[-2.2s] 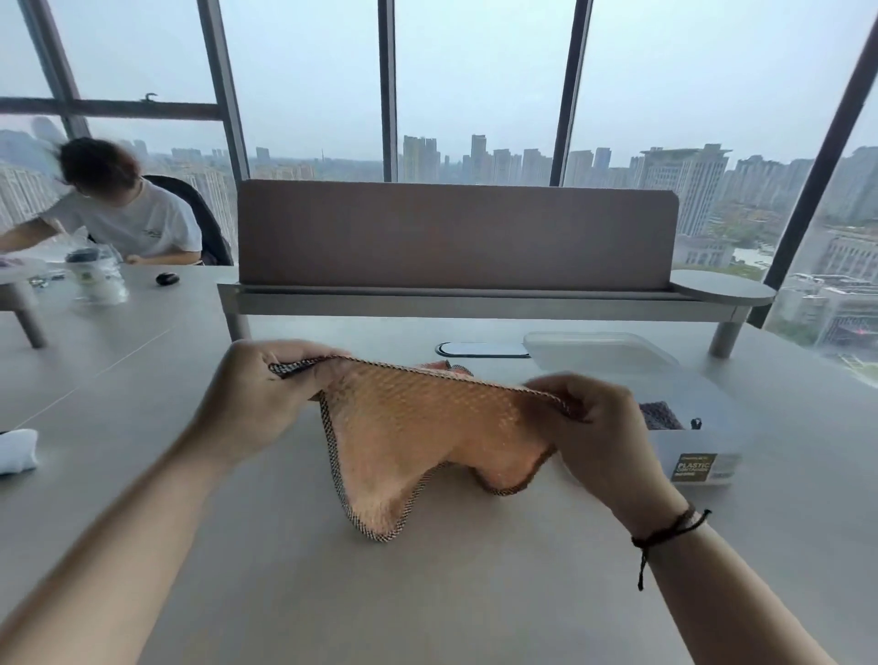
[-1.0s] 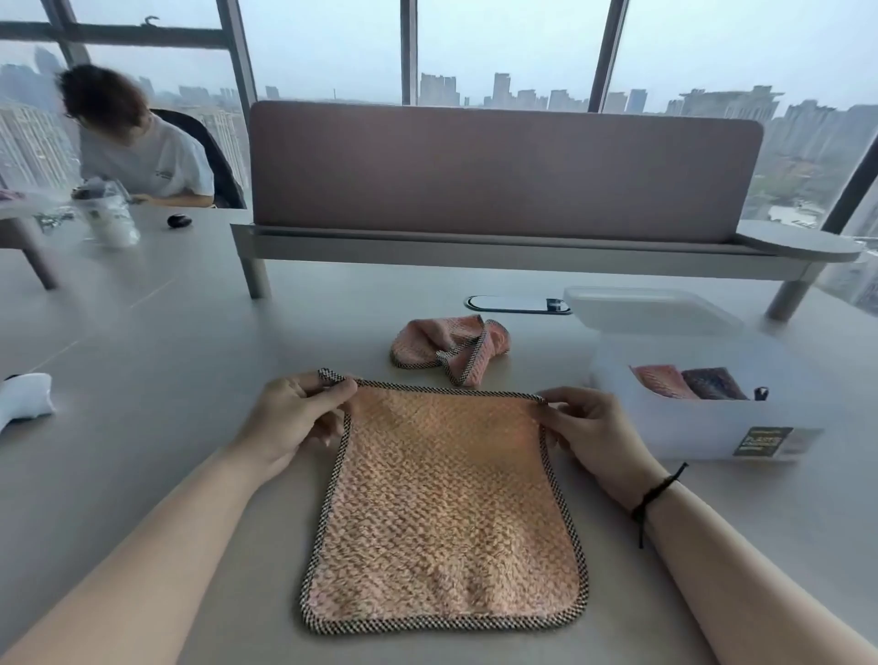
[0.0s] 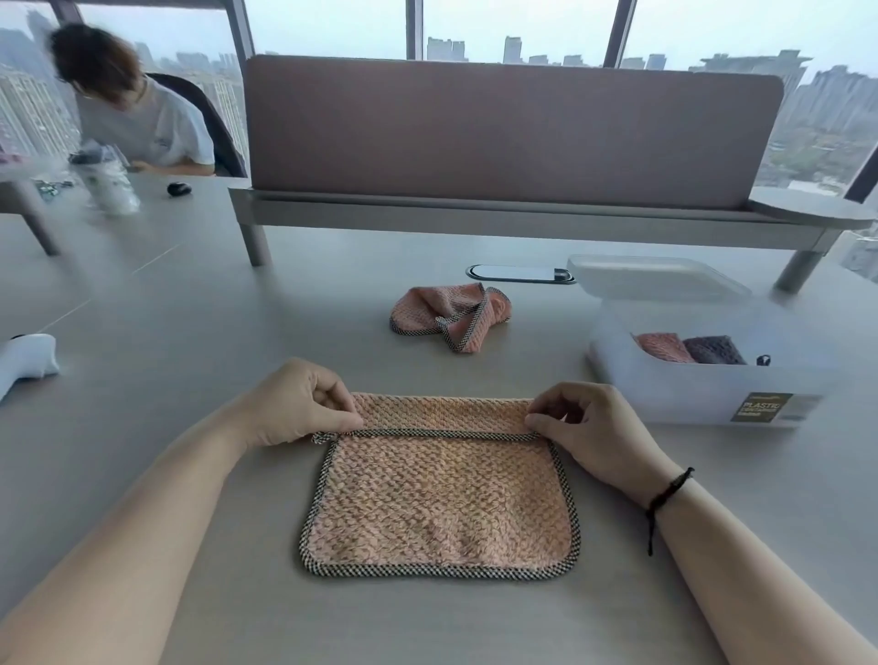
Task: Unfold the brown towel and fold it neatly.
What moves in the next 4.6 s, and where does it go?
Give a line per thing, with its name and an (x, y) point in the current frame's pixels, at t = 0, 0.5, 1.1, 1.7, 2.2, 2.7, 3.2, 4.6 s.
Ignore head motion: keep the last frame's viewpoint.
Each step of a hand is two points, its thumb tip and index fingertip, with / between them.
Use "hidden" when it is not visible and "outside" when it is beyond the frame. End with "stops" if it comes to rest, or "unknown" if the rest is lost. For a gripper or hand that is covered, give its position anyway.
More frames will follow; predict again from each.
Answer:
brown towel with checkered trim: (440, 483) (446, 485) (456, 488) (473, 461) (480, 441) (474, 440) (476, 429) (480, 460)
left hand: (365, 427)/(355, 422) (437, 414)/(440, 371) (460, 459)/(451, 387) (465, 525)/(446, 488) (463, 532)/(443, 500) (419, 427)/(419, 431) (410, 423)/(408, 417) (474, 447)/(468, 374)
right hand: (524, 421)/(531, 419) (498, 389)/(507, 384) (455, 455)/(476, 386) (481, 474)/(495, 461) (462, 502)/(482, 500) (543, 472)/(532, 449) (560, 427)/(569, 418) (482, 458)/(480, 390)

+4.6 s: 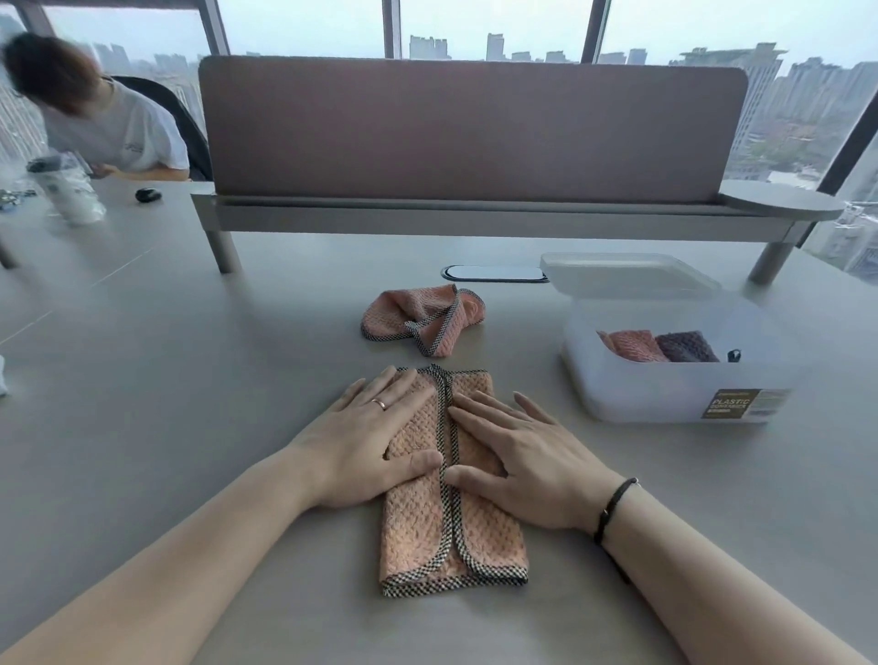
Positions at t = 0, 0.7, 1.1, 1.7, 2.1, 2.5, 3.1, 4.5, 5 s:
brown towel with checkered trim: (447, 469) (449, 478) (449, 489) (449, 490) (449, 477) (452, 463) (455, 469) (456, 455) (451, 450)
left hand: (439, 457)/(436, 380) (441, 514)/(446, 407) (445, 572)/(448, 443) (441, 533)/(457, 443) (429, 558)/(422, 516) (430, 483)/(431, 464) (428, 499)/(431, 493) (416, 468)/(417, 448) (413, 457)/(407, 427)
right hand: (446, 469)/(447, 397) (468, 532)/(454, 430) (496, 555)/(477, 461) (487, 566)/(464, 526) (475, 496)/(519, 497) (479, 485)/(491, 448) (517, 478)/(517, 478) (491, 467)/(500, 449) (478, 444)/(498, 429)

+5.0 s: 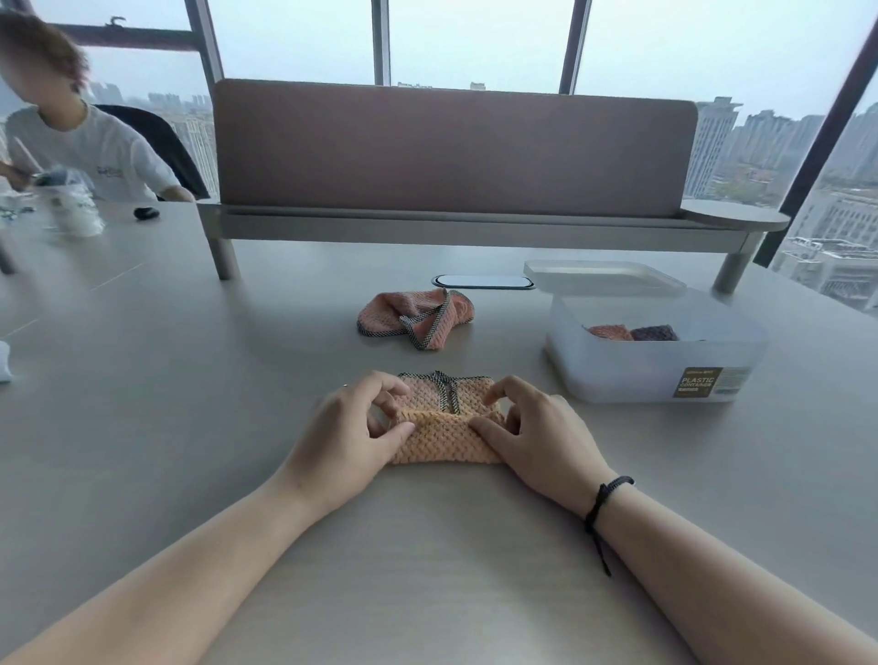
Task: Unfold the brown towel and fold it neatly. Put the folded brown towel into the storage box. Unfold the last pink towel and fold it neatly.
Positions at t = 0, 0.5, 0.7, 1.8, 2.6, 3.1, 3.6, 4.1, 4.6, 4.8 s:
brown towel with checkered trim: (446, 422) (450, 418) (450, 420) (442, 424) (479, 432) (624, 316) (604, 309) (589, 323) stops
pink towel with checkered trim: (417, 315) (417, 315) (417, 315) (417, 315) (417, 315) (417, 315) (417, 315) (415, 320) (420, 357) (446, 366)
left hand: (410, 429)/(405, 399) (446, 471)/(462, 420) (438, 470)/(461, 421) (412, 396)/(398, 385) (464, 409)/(438, 380) (643, 236)/(607, 243) (483, 286)/(471, 283) (452, 345)/(431, 334) (432, 379)/(431, 367) (438, 368)/(441, 373)
right hand: (471, 415)/(489, 404) (463, 462)/(459, 435) (467, 451)/(463, 422) (476, 408)/(478, 402) (519, 438)/(511, 407) (622, 278)/(616, 315) (610, 312)/(634, 324) (594, 274)/(611, 277) (431, 392)/(449, 382) (449, 399)/(484, 392)

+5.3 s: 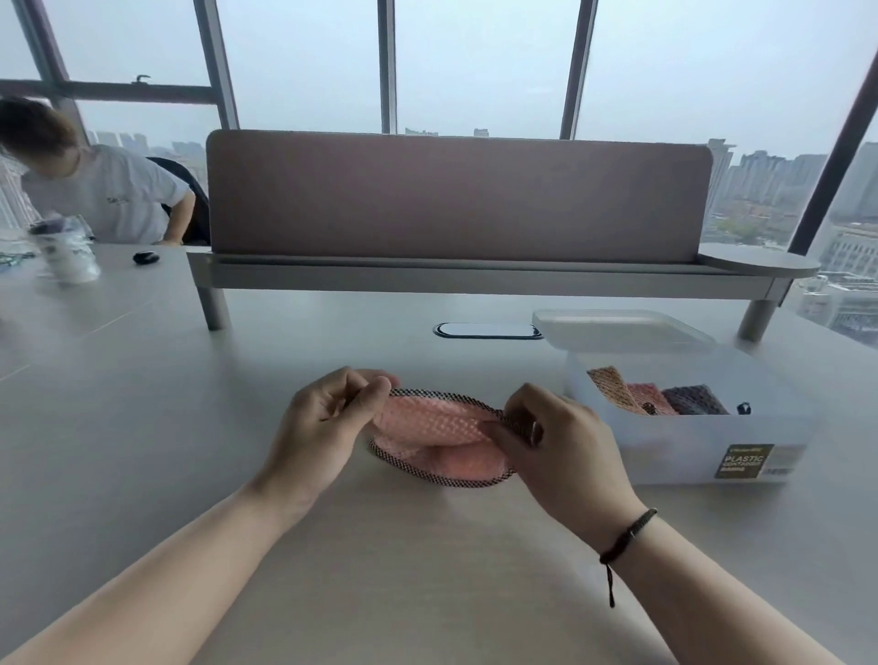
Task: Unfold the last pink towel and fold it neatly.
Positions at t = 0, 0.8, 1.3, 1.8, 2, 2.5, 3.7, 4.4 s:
pink towel with checkered trim: (439, 436) (422, 554) (426, 548) (422, 516) (420, 530) (417, 549) (414, 566) (434, 532)
left hand: (395, 383)/(376, 418) (360, 444)/(364, 423) (333, 456)/(325, 421) (322, 420)/(319, 417) (317, 451)/(313, 440) (316, 482)/(325, 449) (435, 552)/(448, 453) (421, 538)/(413, 435)
right hand: (485, 427)/(516, 431) (501, 401)/(495, 420) (497, 424)/(492, 408) (492, 410)/(489, 412) (490, 444)/(491, 448) (485, 477)/(519, 484) (408, 494)/(419, 453) (428, 508)/(439, 427)

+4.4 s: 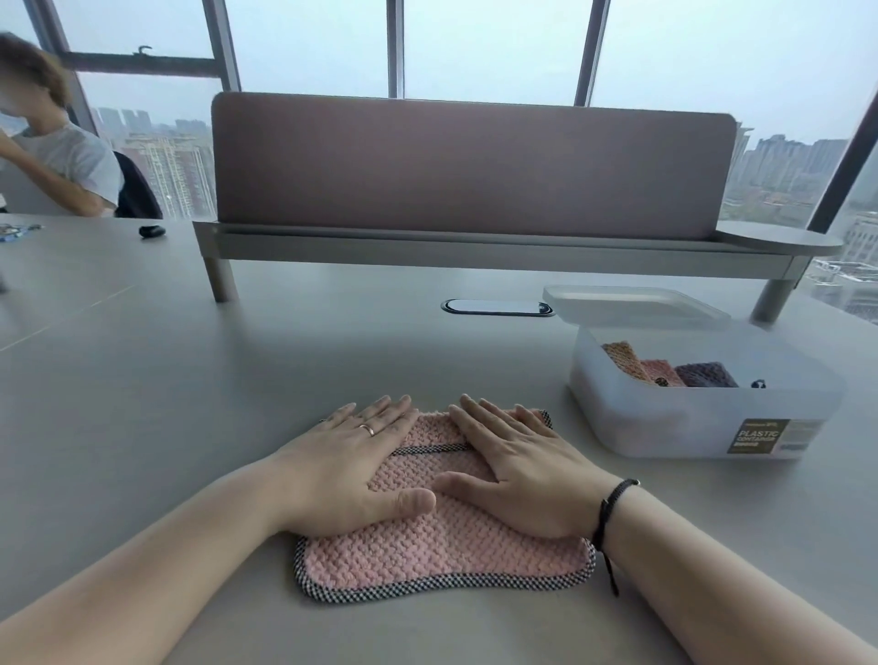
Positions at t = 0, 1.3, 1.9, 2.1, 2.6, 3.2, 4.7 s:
pink towel with checkered trim: (442, 500) (442, 456) (445, 448) (442, 450) (445, 495) (447, 492) (456, 468)
left hand: (431, 503)/(422, 405) (380, 448)/(398, 440) (381, 447)/(401, 433) (382, 439)/(399, 433) (411, 434)/(406, 413) (436, 480)/(426, 402) (449, 532)/(447, 417)
right hand: (438, 474)/(449, 397) (464, 502)/(445, 449) (502, 444)/(498, 423) (499, 449)/(498, 445) (450, 484)/(428, 439) (437, 519)/(439, 421) (483, 471)/(453, 427)

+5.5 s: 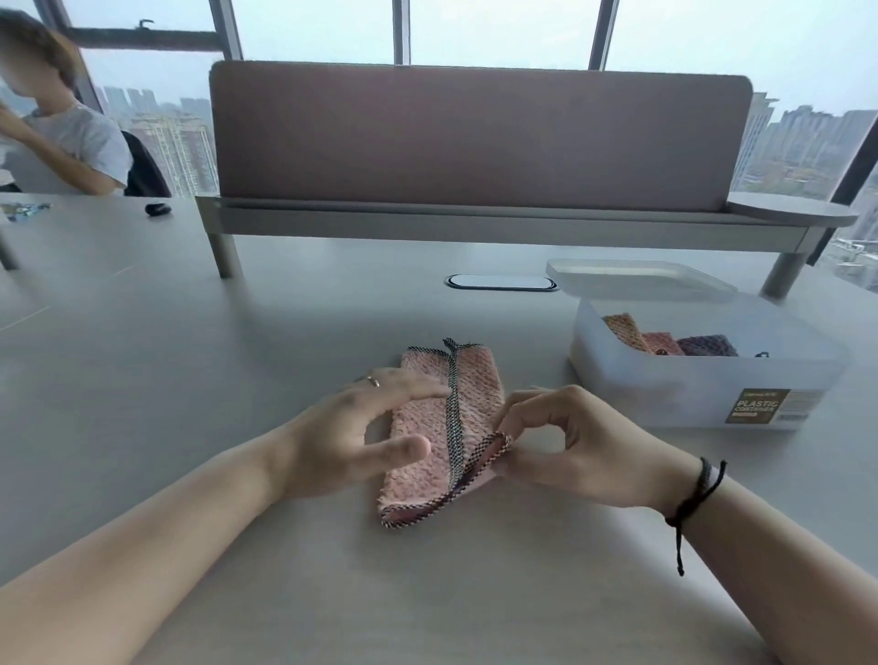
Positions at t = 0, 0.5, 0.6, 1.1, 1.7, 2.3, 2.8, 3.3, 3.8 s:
pink towel with checkered trim: (450, 432) (460, 410) (460, 409) (456, 416) (458, 412) (458, 413) (457, 399) (454, 398) (456, 414)
left hand: (431, 439)/(455, 392) (439, 444)/(412, 445) (436, 426)/(409, 441) (423, 434)/(428, 422) (432, 419)/(434, 402) (451, 483)/(468, 447) (418, 437)/(436, 420) (410, 413)/(415, 401) (416, 402)/(421, 384)
right hand: (492, 463)/(508, 467) (521, 420)/(511, 407) (509, 422)/(502, 397) (485, 443)/(490, 410) (489, 441)/(487, 398) (473, 480)/(467, 434) (477, 452)/(478, 419) (500, 412)/(499, 402) (490, 407)/(499, 397)

